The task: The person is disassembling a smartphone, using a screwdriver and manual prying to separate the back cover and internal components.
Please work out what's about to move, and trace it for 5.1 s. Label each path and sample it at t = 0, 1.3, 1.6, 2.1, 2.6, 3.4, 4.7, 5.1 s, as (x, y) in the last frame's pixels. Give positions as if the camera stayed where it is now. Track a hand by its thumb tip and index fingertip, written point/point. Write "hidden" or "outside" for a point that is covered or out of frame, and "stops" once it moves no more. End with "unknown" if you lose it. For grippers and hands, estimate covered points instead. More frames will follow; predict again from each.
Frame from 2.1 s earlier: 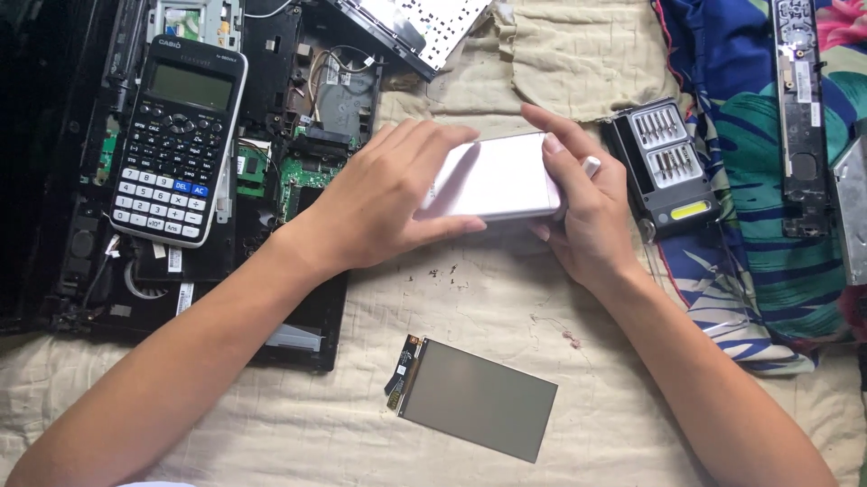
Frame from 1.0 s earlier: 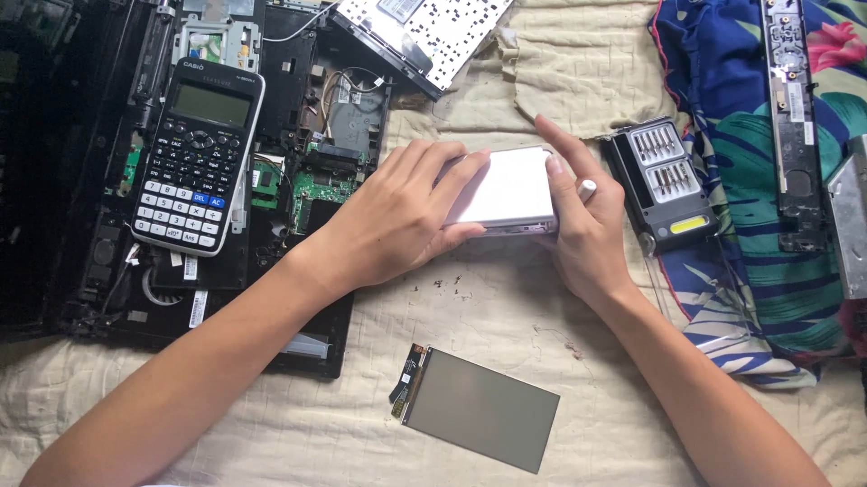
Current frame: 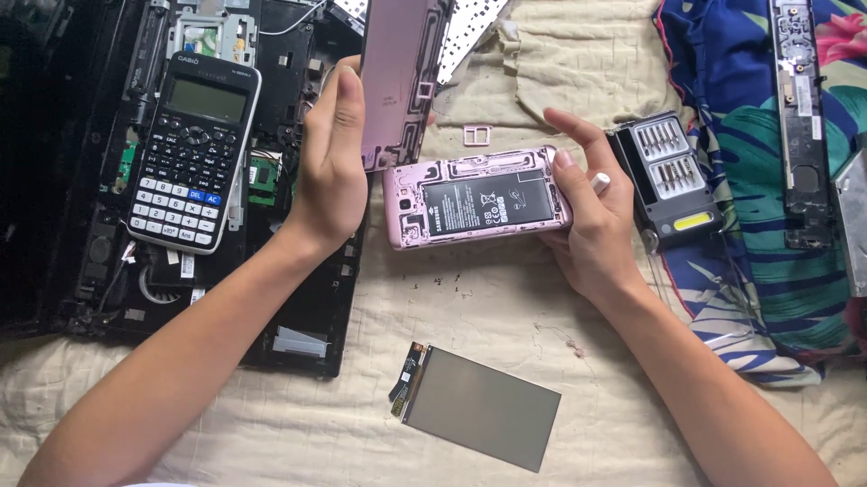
smartphone body with battery: (477, 198) (486, 149) (487, 160) (487, 171) (484, 170) (495, 151) (489, 194) (508, 242)
pink phone back cover: (404, 78) (476, 122) stops
pink inner frame piece with camera cutout: (409, 206) (421, 122) (420, 142) (418, 159) (388, 134) hidden (403, 157) (403, 157)
pink inner frame piece with long side strip: (501, 165) (521, 126) (522, 134) (514, 141) (510, 141) (529, 128) (521, 153) (540, 195)
white precision screwdriver: (596, 187) (605, 185) (605, 183) (602, 183) (601, 183) (616, 176) (580, 203) (575, 219)
left hand: (349, 79)/(400, 77) (421, 130)/(395, 65) (491, 213)/(443, 76) (495, 212)/(453, 103) (461, 179)/(414, 84) (435, 168)/(437, 85) (489, 260)/(465, 135) (495, 236)/(505, 220)
right hand: (556, 155)/(545, 118) (574, 145)/(569, 104) (570, 142)/(563, 104) (562, 147)/(553, 111) (561, 148)/(549, 116) (580, 141)/(568, 102) (539, 169)/(535, 139) (520, 224)/(532, 163)

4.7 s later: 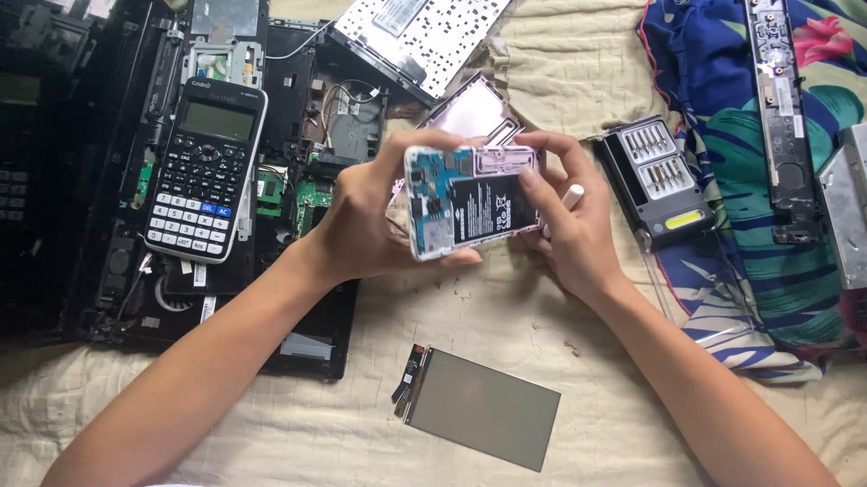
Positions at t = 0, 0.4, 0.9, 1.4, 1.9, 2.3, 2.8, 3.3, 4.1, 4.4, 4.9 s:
smartphone body with battery: (477, 200) (495, 245) (494, 245) (492, 233) (495, 221) (498, 217) (498, 210) (495, 208) (502, 195) stops
pink inner frame piece with long side strip: (505, 161) (523, 200) (521, 197) hidden hidden hidden hidden hidden hidden hidden hidden
white precision screwdriver: (565, 207) (558, 221) (557, 221) (549, 246) (548, 251) (545, 251) (548, 257) (549, 252) (566, 228) (572, 221) (580, 207)
left hand: (479, 262)/(450, 146) (483, 240)/(490, 223) (480, 279)/(489, 223) (480, 275)/(495, 227) (485, 256)/(500, 223) (494, 248)/(508, 229) (491, 240)/(510, 221) (496, 237)/(507, 219) (481, 235)/(513, 225) (482, 242)/(503, 244) (484, 243)/(500, 243)
right hand: (524, 176)/(521, 148) (506, 227)/(517, 170) (507, 233)/(526, 146) (504, 227)/(529, 158) (508, 226)/(524, 163) (519, 221)/(521, 171) (517, 213)/(517, 183) (512, 212)/(530, 186) (532, 199)/(544, 130) (559, 189)/(547, 124) (533, 190)/(547, 124)

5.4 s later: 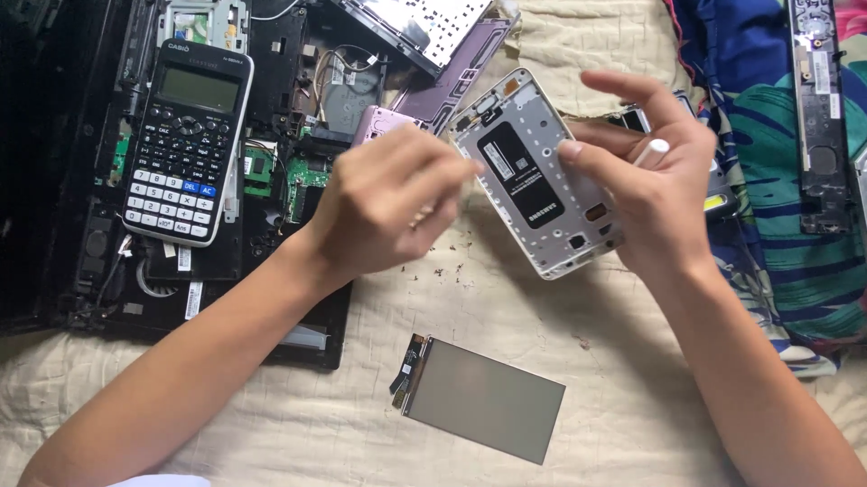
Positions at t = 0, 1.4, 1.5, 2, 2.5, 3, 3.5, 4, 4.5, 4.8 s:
smartphone body with battery: (534, 173) (508, 196) (506, 195) (505, 195) (503, 203) stops
white precision screwdriver: (648, 160) (593, 172) (587, 170) (576, 172) (570, 186) (558, 188) (545, 189) stops
left hand: (460, 177)/(468, 174) (467, 182)/(432, 165) (468, 181)/(433, 164) (467, 178)/(430, 168) (473, 198)/(431, 181) (473, 200)/(419, 196) (476, 202)/(422, 198) (473, 199)/(427, 199) stops
right hand: (560, 150)/(589, 82) (520, 175)/(575, 180) (523, 169)/(576, 175) (528, 156)/(571, 171) (554, 156)/(536, 149) (528, 191)/(529, 191) (539, 193)/(507, 144) (561, 199)/(505, 169) (544, 180)/(535, 167) (551, 180)/(524, 156)

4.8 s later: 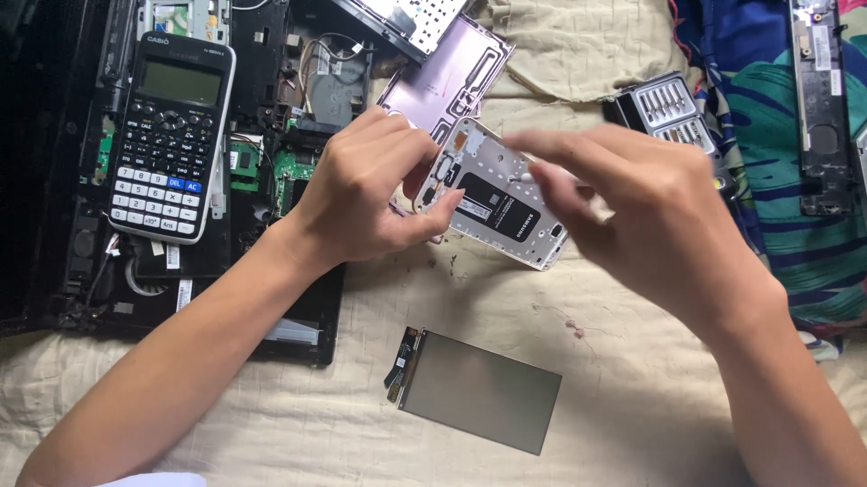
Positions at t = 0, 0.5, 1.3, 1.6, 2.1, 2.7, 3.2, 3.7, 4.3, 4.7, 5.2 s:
smartphone body with battery: (496, 193) (496, 194) (501, 192) (498, 192) (493, 191) (501, 192) (502, 228) (526, 181) (511, 148) (500, 150) (499, 153)
pink inner frame piece with long side strip: hidden hidden hidden hidden hidden hidden (489, 241) (507, 221) (471, 185) (473, 191) (463, 211)
white precision screwdriver: (534, 176) (569, 177) (586, 153) (557, 168) (514, 173) (577, 128) (570, 146) (605, 100) (627, 87) (619, 99) (613, 97)
left hand: (461, 186)/(413, 188) (458, 188)/(416, 187) (457, 184)/(420, 180) (458, 182)/(418, 182) (456, 180)/(416, 179) (458, 182)/(426, 177) (408, 194)/(405, 189) (449, 169)/(436, 160) (488, 225)/(457, 108) (483, 219)/(432, 125) (464, 243)/(408, 151)
right hand: (539, 169)/(511, 146) (529, 177)/(544, 164) (561, 172)/(584, 153) (529, 181)/(531, 148) (524, 185)/(530, 172) (560, 132)/(590, 155) (551, 159)/(536, 189) (574, 111)/(547, 125) (590, 86)/(570, 70) (584, 91)/(565, 74) (578, 100)/(558, 86)

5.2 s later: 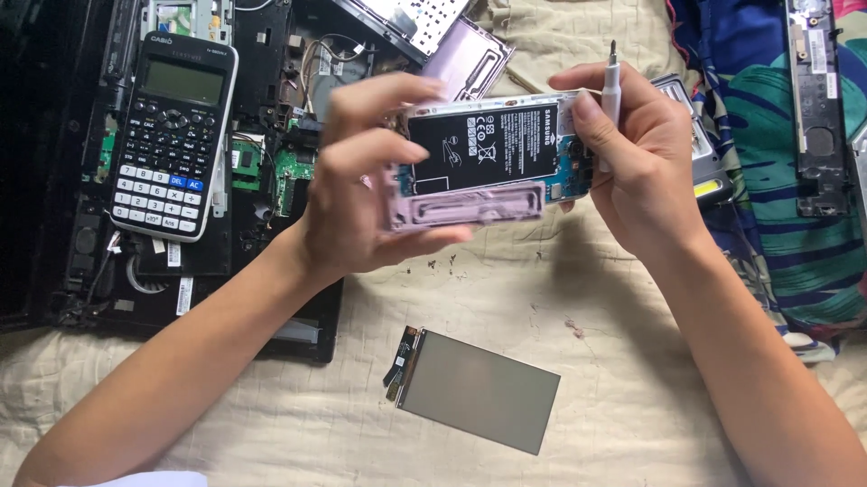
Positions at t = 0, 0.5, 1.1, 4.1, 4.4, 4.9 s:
smartphone body with battery: (499, 152) (516, 137) (504, 153) (494, 177) stops
pink inner frame piece with camera cutout: (384, 144) (384, 144) (384, 144) (384, 144) (384, 144) (346, 85)
pink inner frame piece with long side strip: (463, 208) (351, 81) (376, 60) (349, 44) (349, 43) (330, 31)
white precision screwdriver: (611, 97) (626, 88) (606, 96) hidden (615, 103) (619, 95)
left hand: (464, 240)/(409, 148) (340, 134)/(296, 40) (359, 78)/(283, 12) (405, 118)/(370, 110) (405, 125)/(358, 114) (339, 62)/(350, 101)
right hand: (577, 100)/(558, 86) (590, 82)/(582, 80) (572, 97)/(559, 93) unknown

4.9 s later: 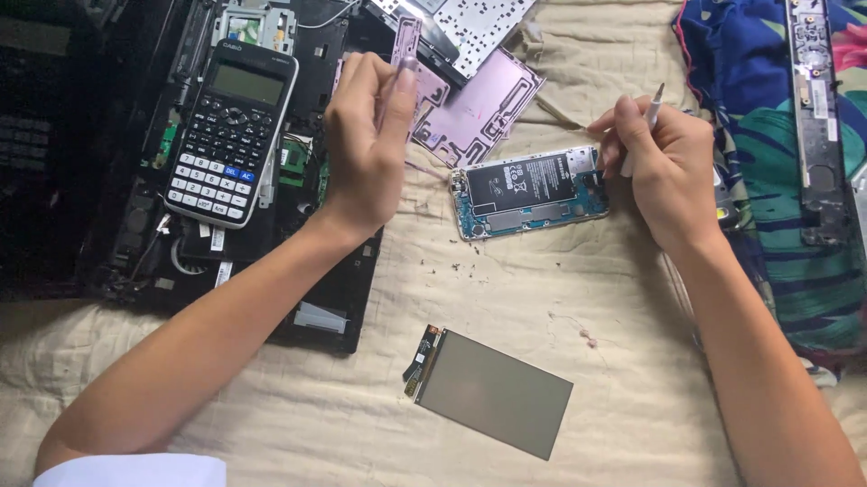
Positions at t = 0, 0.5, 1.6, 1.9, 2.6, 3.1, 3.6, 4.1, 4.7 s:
pink inner frame piece with camera cutout: (415, 95) (420, 95) (381, 109) stops
white precision screwdriver: (646, 124) (660, 109) (644, 158) (640, 160) (639, 159) (639, 161) (624, 174) (628, 173) (629, 170)
left hand: (408, 76)/(407, 111) (402, 79)/(398, 95) (494, 234)/(519, 201) (489, 242)/(519, 200) (487, 243)/(516, 197) stops
right hand: (621, 97)/(591, 135) (636, 91)/(598, 126) (613, 145)/(618, 155) (605, 153)/(611, 158) (608, 148)/(612, 162) (607, 154)/(610, 162) (602, 161)/(598, 150) (601, 170)/(580, 139) (604, 166)/(589, 135)

